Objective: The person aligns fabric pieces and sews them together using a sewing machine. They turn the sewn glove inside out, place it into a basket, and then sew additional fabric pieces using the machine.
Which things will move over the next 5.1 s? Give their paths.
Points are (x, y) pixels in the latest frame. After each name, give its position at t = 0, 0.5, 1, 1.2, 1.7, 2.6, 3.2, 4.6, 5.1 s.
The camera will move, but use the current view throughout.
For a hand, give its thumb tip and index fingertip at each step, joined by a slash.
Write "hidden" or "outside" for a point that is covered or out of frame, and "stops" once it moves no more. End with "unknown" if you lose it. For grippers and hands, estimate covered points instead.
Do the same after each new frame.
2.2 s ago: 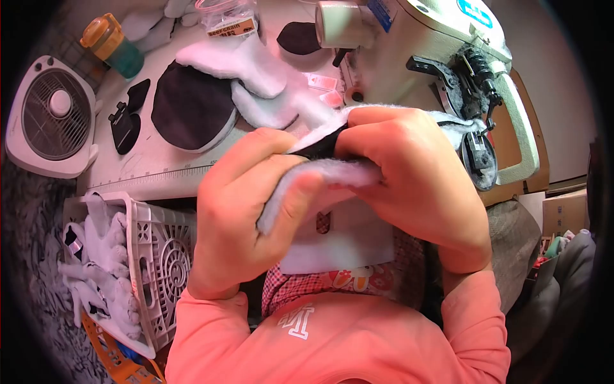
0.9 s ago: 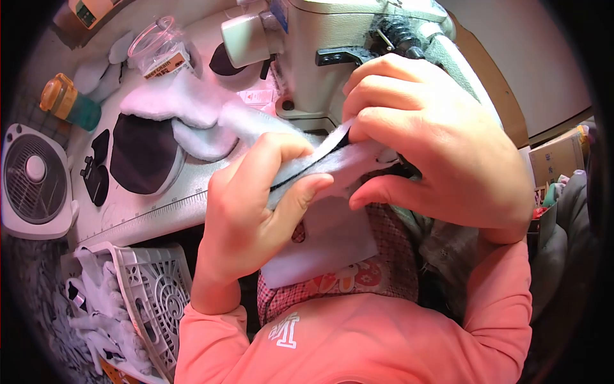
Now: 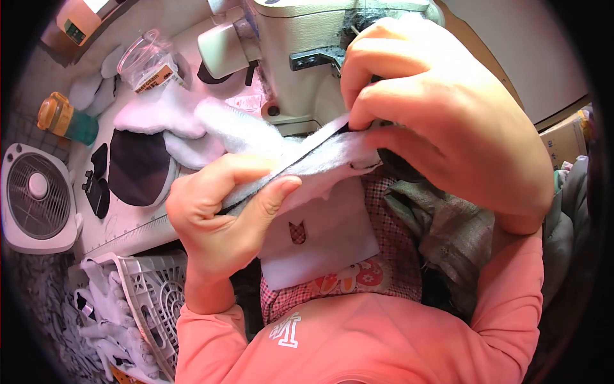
white fleece glove with black lining: (307, 161) (311, 158) (309, 151) (316, 144) (361, 142) (276, 183) (246, 203) (346, 150) (423, 117)
left hand: (289, 181)/(272, 173) (288, 181)/(270, 175) (282, 170)/(267, 163) (290, 159)/(279, 150) (357, 125)/(356, 116) (273, 237)/(265, 226) (217, 203)/(226, 196) (290, 147)/(275, 148) (359, 126)/(343, 123)
right hand: (387, 142)/(388, 124) (375, 128)/(382, 125) (458, 113)/(446, 89) (534, 141)/(496, 105) (537, 108)/(513, 101) (307, 227)/(293, 192) (265, 188)/(253, 174) (465, 90)/(457, 93) (490, 92)/(483, 94)

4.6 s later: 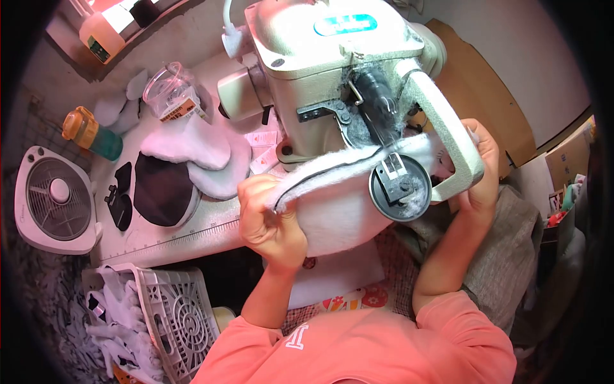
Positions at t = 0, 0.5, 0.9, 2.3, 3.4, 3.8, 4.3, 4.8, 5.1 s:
white fleece glove with black lining: (345, 192) (418, 158) (426, 163) (329, 230) (346, 206) (356, 217) (390, 252) (358, 261) (356, 232)
left hand: (297, 190)/(284, 189) (356, 171)/(342, 169) (357, 167)/(350, 168) (274, 234)/(291, 214) (351, 167)/(357, 152) (354, 174)/(350, 162) (315, 248)/(316, 241) (359, 254)/(359, 236) (355, 224)/(349, 204)
right hand: (460, 128)/(453, 131) (488, 124)/(481, 127) (493, 127)/(486, 128) (395, 194)/(394, 181) (385, 154)/(374, 152) (397, 155)/(397, 141) (411, 281)/(407, 272) (353, 257)/(361, 237) (363, 219)/(366, 198)

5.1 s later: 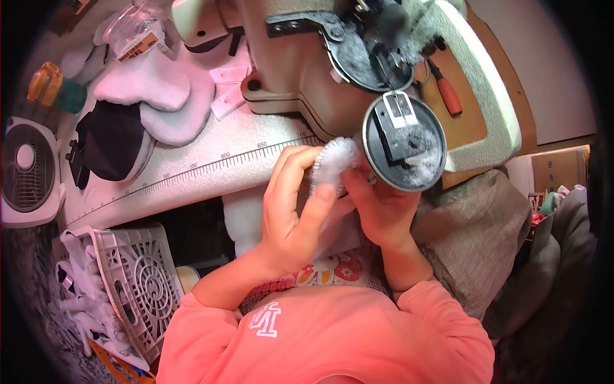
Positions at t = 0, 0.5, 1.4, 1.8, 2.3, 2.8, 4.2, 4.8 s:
white fleece glove with black lining: (334, 197) (349, 198) (364, 215) (359, 225) (332, 221) (321, 200) (317, 189) (313, 187)
left hand: (335, 187)/(329, 159) (336, 121)/(333, 106) (363, 121)/(361, 110) (354, 152)/(359, 145) (329, 180)/(326, 169) (298, 178)/(296, 167) (301, 176)/(292, 164) (330, 197)/(319, 183)
right hand: (344, 180)/(352, 154) (358, 103)/(362, 84) (393, 108)/(379, 89) (371, 155)/(401, 133) (385, 186)/(399, 157) (314, 208)/(345, 177) (354, 183)/(359, 150) (325, 191)/(315, 148)

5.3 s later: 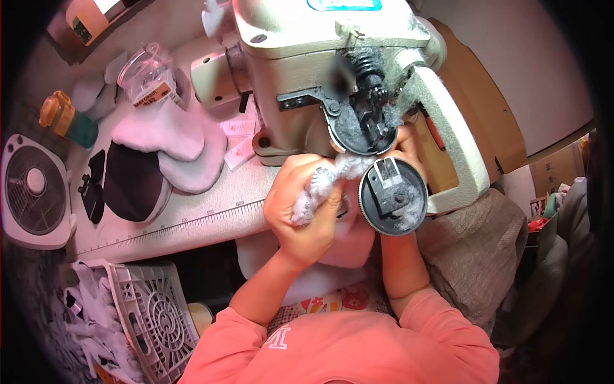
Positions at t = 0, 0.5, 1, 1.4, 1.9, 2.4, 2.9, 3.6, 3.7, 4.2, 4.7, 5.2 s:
white fleece glove with black lining: (341, 206) (342, 207) (343, 203) (344, 203) (343, 214) (337, 244) (349, 277) (361, 335) (360, 329) (360, 327) (367, 321) (328, 305)
left hand: (340, 178)/(329, 168) (331, 180)/(329, 163) (342, 176)/(337, 163) (351, 172)/(343, 164) (340, 191)/(347, 180) (306, 207)/(307, 203) (326, 258)/(321, 240) (372, 301)/(360, 297) (365, 288)/(357, 286) (356, 264)/(345, 256) (359, 317)/(347, 288) (273, 247)/(277, 221)
right hand: (357, 167)/(361, 157) (360, 167)/(362, 141) (364, 199)/(365, 162) (365, 172)/(369, 170) (357, 193)/(361, 181) (365, 271)/(368, 228) (366, 257)/(366, 234) (382, 311)/(372, 290) (378, 318)/(367, 281) (361, 311)/(355, 299) (382, 303)/(375, 266) (359, 310)/(352, 308)

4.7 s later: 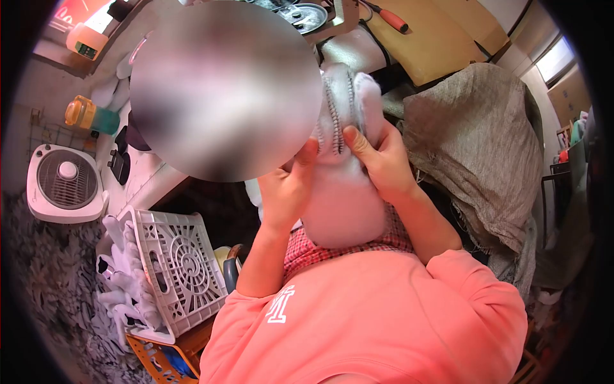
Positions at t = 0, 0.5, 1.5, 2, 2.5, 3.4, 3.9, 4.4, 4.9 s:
white fleece glove with black lining: (341, 168) (307, 170) (309, 151) (290, 156) (277, 182) (326, 152) (312, 207) (288, 194) (265, 192)
left hand: (315, 144)/(305, 126) (240, 108)/(251, 103) (310, 173)/(307, 153) (286, 190)/(278, 174) (326, 201)/(334, 191) (309, 174)/(297, 153) (239, 213)/(272, 178) (250, 203)/(233, 213) (294, 224)/(289, 238)
right hand: (343, 132)/(337, 110) (348, 182)/(327, 164) (337, 156)/(322, 149) (306, 181)/(302, 162) (312, 163)/(302, 147) (340, 147)/(342, 119) (341, 195)/(324, 161) (309, 202)/(325, 177) (279, 175)/(252, 157)

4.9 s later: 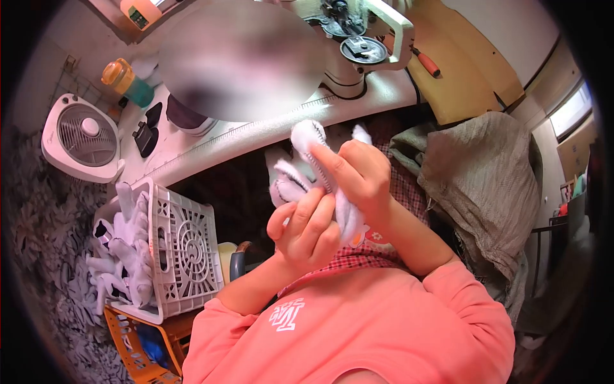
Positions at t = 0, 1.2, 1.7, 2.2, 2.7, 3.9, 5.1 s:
white fleece glove with black lining: (317, 182) (314, 178) (329, 188) (331, 181) (313, 152) (245, 163) (234, 225)
left hand: (335, 214)/(329, 225) (333, 200)/(307, 176) (307, 186)/(301, 167) (343, 210)/(334, 196) (305, 187)/(299, 172) (273, 147)/(255, 123) (203, 118)/(260, 147)
right hand: (328, 172)/(315, 150) (326, 194)/(313, 172) (329, 194)/(321, 153) (321, 163)/(322, 142) (330, 164)/(328, 147) (267, 243)/(265, 236) (375, 244)/(384, 186)

